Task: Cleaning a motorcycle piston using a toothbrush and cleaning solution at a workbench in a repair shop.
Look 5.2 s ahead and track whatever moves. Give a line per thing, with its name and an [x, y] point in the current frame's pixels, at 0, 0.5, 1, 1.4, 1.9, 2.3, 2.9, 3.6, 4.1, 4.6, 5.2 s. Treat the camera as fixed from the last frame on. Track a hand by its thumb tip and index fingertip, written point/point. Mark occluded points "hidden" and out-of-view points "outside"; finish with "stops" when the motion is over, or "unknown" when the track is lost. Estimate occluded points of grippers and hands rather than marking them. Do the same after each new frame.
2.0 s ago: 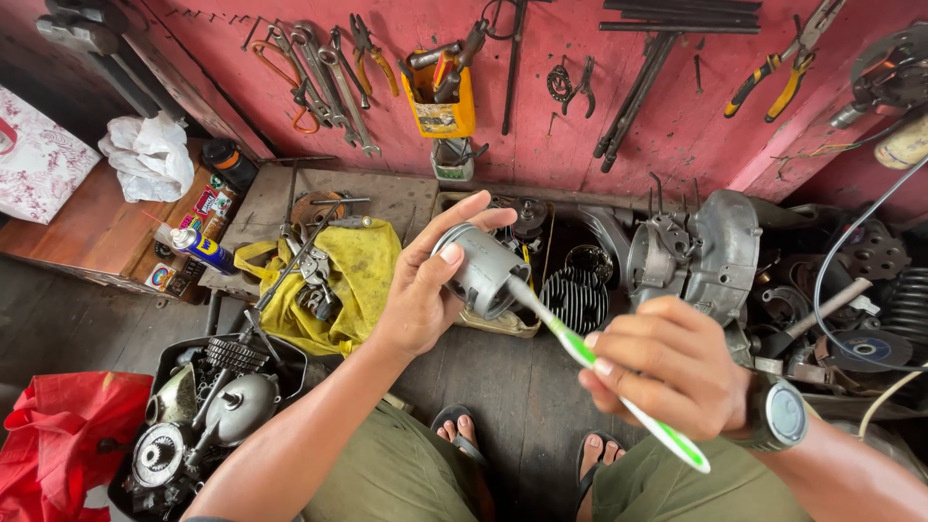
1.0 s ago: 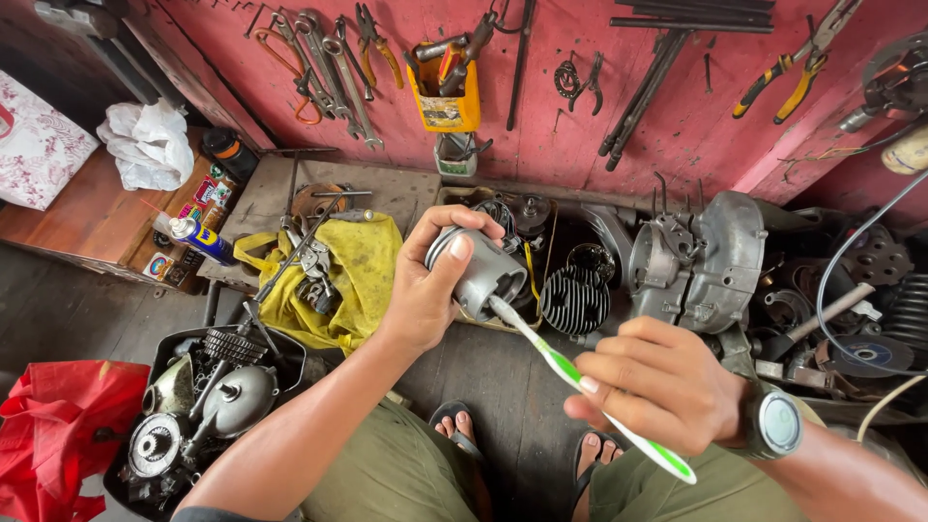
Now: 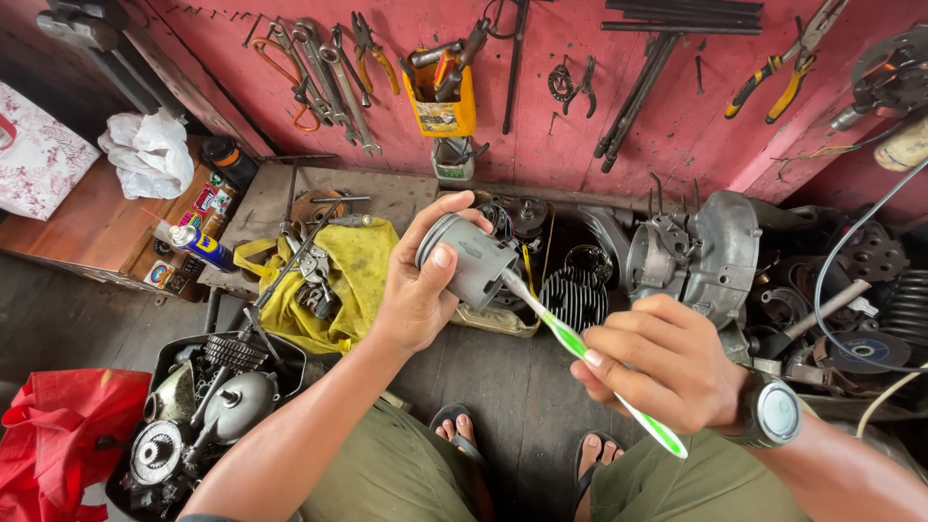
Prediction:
silver motorcycle piston: [467, 261] [474, 266] [467, 274] [463, 273] [467, 273] [468, 271] [484, 239] [497, 267] stops
green and white toothbrush: [593, 360] [588, 375] [589, 362] [585, 365] [580, 374] [586, 365] [632, 310] [623, 337] [627, 327] [621, 333] [637, 334]
left hand: [446, 249]/[469, 202] [456, 261]/[473, 206] [445, 257]/[464, 228] [446, 245]/[465, 230] [444, 248]/[465, 226] [444, 246]/[470, 214] [455, 221]/[469, 221] [487, 232]/[490, 253] [492, 235]/[493, 259] stops
right hand: [578, 367]/[599, 363] [574, 387]/[592, 373] [573, 367]/[592, 361] [570, 375]/[582, 362] [564, 385]/[583, 373] [573, 375]/[592, 367] [634, 323]/[639, 313] [621, 348]/[609, 335] [624, 335]/[617, 324] [616, 339]/[604, 331] [637, 340]/[622, 329]

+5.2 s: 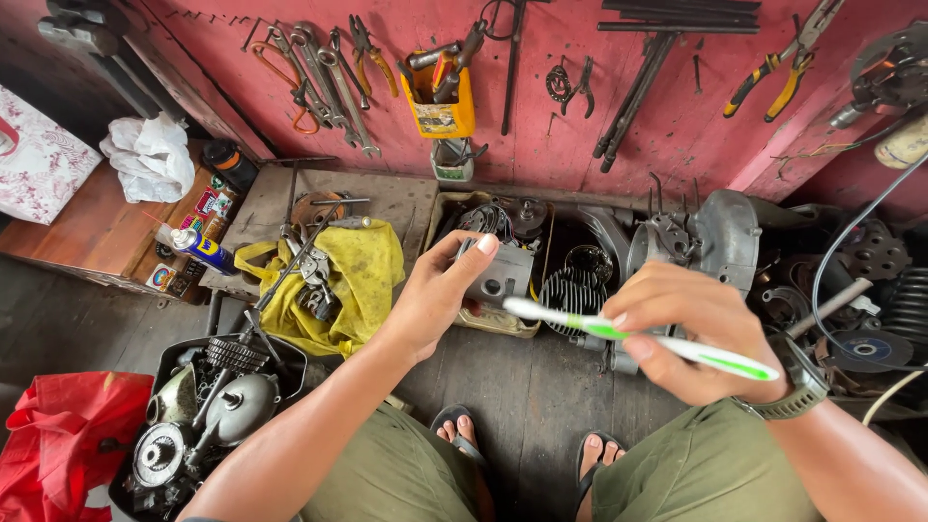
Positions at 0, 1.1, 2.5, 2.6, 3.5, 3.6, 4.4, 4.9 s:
silver motorcycle piston: [497, 271] [500, 278] [496, 274] [495, 273] [501, 256] [503, 257] [507, 251] [492, 259]
green and white toothbrush: [632, 335] [635, 325] [641, 305] [643, 314] [630, 336] [619, 330] [633, 312] [650, 303]
left hand: [490, 239]/[492, 257] [496, 247]/[502, 257] [496, 259]/[506, 223] [495, 255]/[504, 220] [499, 267]/[495, 217] [500, 267]/[499, 216] [495, 266]/[497, 206] [469, 269]/[492, 208]
right hand: [632, 340]/[618, 330] [636, 333]/[623, 322] [645, 315]/[633, 303] [645, 322]/[634, 308] [629, 341]/[615, 329] [615, 338]/[601, 327] [638, 321]/[627, 311] [653, 313]/[644, 297]

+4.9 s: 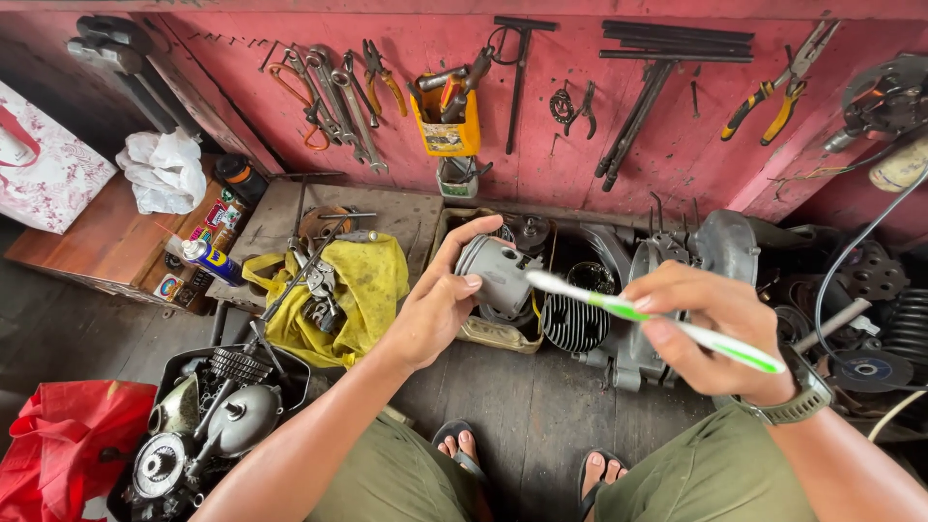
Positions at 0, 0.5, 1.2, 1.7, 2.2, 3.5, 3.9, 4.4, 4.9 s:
green and white toothbrush: [650, 316] [634, 334] [643, 316] [631, 340] [625, 348] [643, 335] [634, 338] [620, 352] [619, 351]
left hand: [475, 282]/[497, 224] [489, 274]/[498, 217] [488, 279]/[498, 220] [491, 277]/[489, 224] [496, 287]/[502, 226] [490, 289]/[493, 210] [484, 289]/[493, 211] stops
right hand: [653, 325]/[643, 310] [639, 346]/[629, 333] [647, 327]/[636, 309] [636, 355]/[623, 339] [628, 364]/[614, 346] [644, 345]/[636, 330] [637, 349]/[626, 334] [620, 366]/[605, 349] [620, 365]/[601, 347]

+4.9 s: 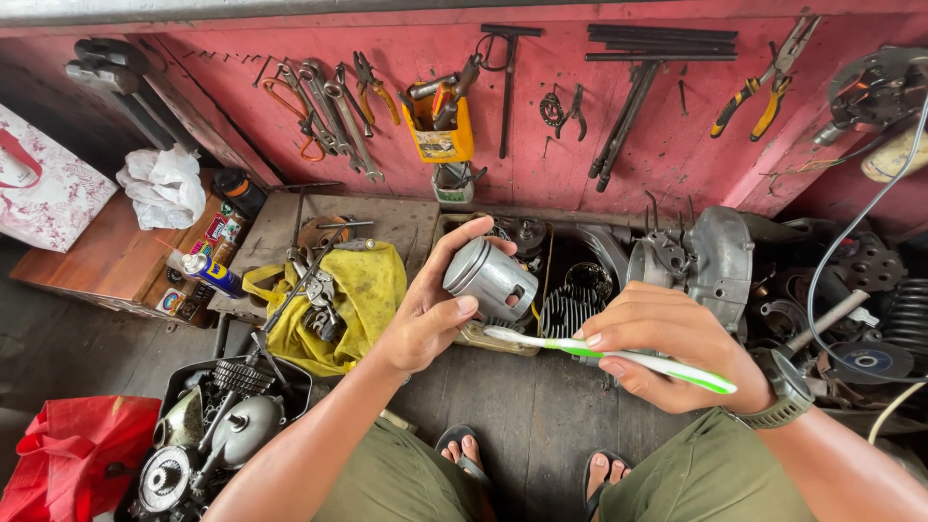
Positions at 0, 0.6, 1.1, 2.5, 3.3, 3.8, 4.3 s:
silver motorcycle piston: [492, 280] [484, 281] [482, 284] [491, 295] [495, 294] [511, 307] [513, 305]
green and white toothbrush: [608, 351] [630, 334] [639, 325] [612, 277] [590, 293] [589, 309] [582, 308]
left hand: [472, 300]/[489, 227] [476, 297]/[485, 227] [471, 300]/[487, 238] [471, 295]/[504, 246] [481, 291]/[506, 243] [507, 312]/[526, 255] [512, 316]/[523, 257]
right hand: [609, 364]/[590, 348] [634, 345]/[620, 330] [645, 334]/[629, 316] [660, 319]/[607, 301] [589, 301]/[572, 285] [582, 319]/[566, 306] [582, 318]/[558, 309]

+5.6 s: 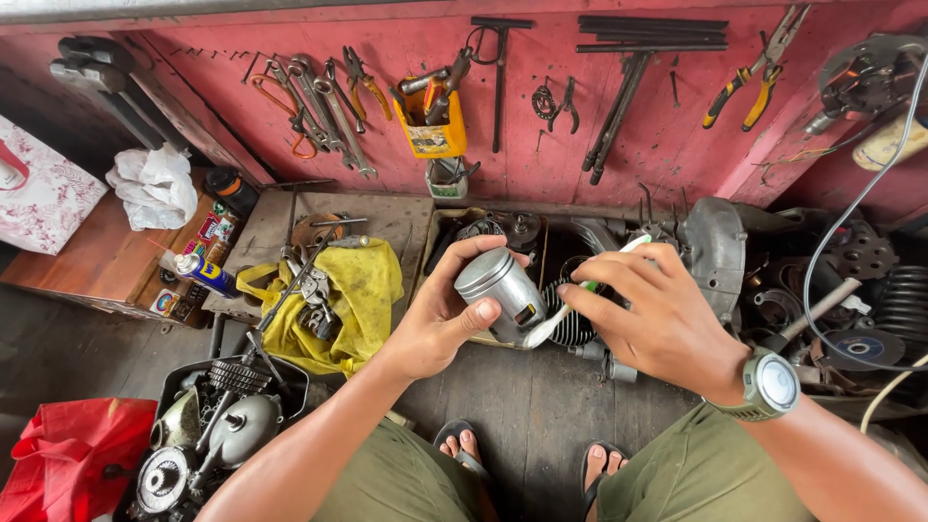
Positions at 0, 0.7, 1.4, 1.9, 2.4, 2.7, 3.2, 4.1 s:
green and white toothbrush: [586, 291] [608, 266] [588, 292] [599, 274] [608, 262] [599, 273] [603, 265] [614, 255]
left hand: [497, 307]/[503, 245] [494, 306]/[501, 244] [497, 309]/[509, 242] [493, 305]/[505, 236] [484, 325]/[506, 236] [500, 324]/[510, 241] [505, 318]/[508, 240] [502, 312]/[502, 240]
right hand: [582, 302]/[558, 292] [604, 276]/[584, 267] [583, 303]/[557, 296] [593, 287]/[568, 279] [603, 272]/[583, 263] [594, 286]/[574, 277] [598, 278]/[581, 269] [611, 267]/[592, 256]

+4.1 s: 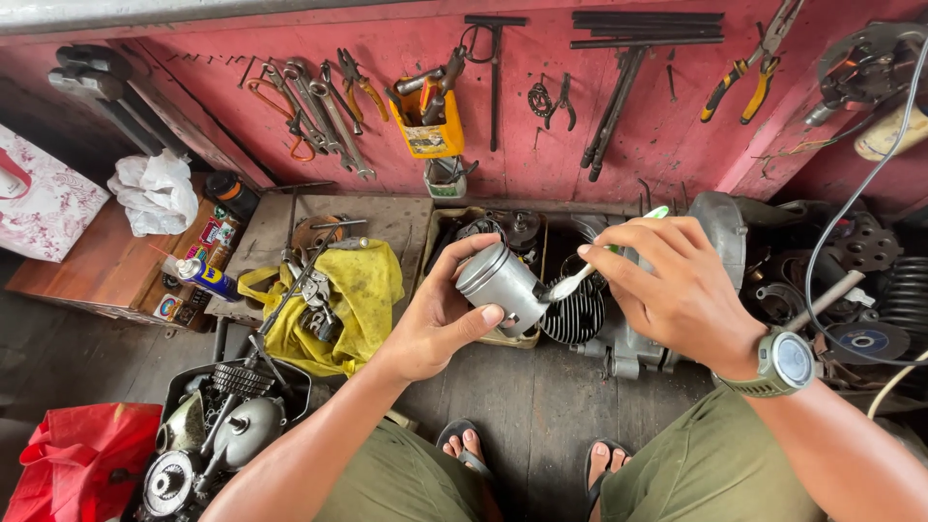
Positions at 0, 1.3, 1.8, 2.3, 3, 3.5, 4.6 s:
silver motorcycle piston: [502, 289] [500, 288] [503, 288] [502, 288] [505, 297] [506, 301] [512, 310]
green and white toothbrush: [608, 252] [604, 256] [613, 248] [609, 252] [590, 270] [599, 255] [588, 276]
left hand: [496, 313]/[496, 240] [498, 313]/[495, 240] [497, 312]/[496, 240] [494, 311]/[493, 239] [498, 326]/[504, 243] [497, 335]/[504, 248] [499, 343]/[511, 257]
right hand: [605, 265]/[586, 254] [600, 267]/[577, 257] [612, 255]/[590, 249] [607, 262]/[586, 253] [589, 280]/[570, 269] [601, 269]/[581, 258] [589, 292]/[569, 279]

